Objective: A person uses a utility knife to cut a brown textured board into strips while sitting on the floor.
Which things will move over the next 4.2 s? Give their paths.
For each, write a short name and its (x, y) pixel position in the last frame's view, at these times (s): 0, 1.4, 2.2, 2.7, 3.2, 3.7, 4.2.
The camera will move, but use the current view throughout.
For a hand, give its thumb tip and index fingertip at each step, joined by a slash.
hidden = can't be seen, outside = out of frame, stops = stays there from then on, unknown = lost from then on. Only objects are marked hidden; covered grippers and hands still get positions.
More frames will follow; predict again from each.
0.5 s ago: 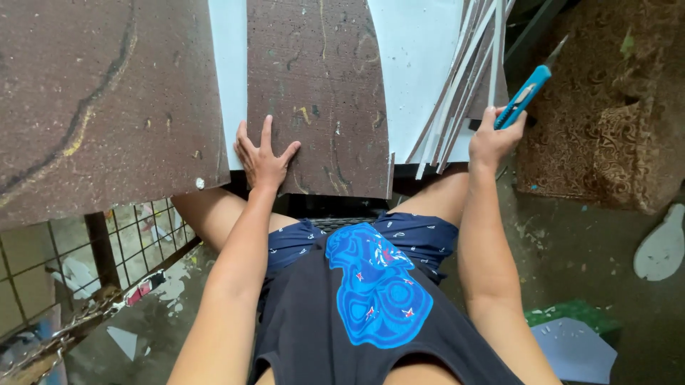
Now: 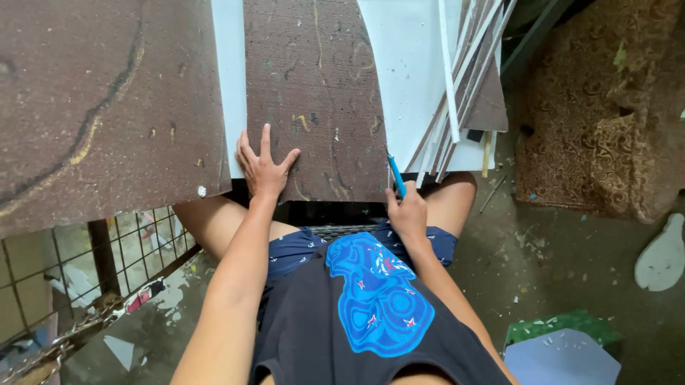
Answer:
blue utility knife: (396, 175) (363, 17) outside outside outside stops
left hand: (299, 151)/(266, 125) (319, 76)/(301, 45) (323, 82)/(306, 50) stops
right hand: (387, 191)/(398, 194) (364, 38)/(366, 43) (347, 3)/outside (348, 4)/outside outside stops

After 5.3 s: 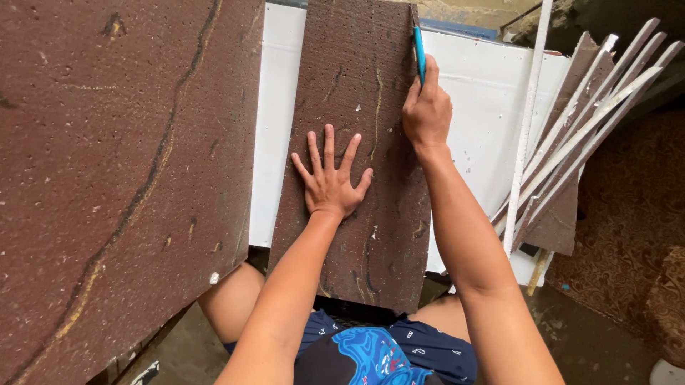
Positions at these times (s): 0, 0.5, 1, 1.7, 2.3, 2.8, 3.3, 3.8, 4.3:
right hand: (418, 80)/(428, 56) (419, 79)/(428, 56) (421, 78)/(428, 55) (419, 79)/(430, 54) (418, 76)/(429, 52) (421, 73)/(425, 52) (418, 77)/(428, 52) (421, 73)/(429, 30) (421, 76)/(423, 35)

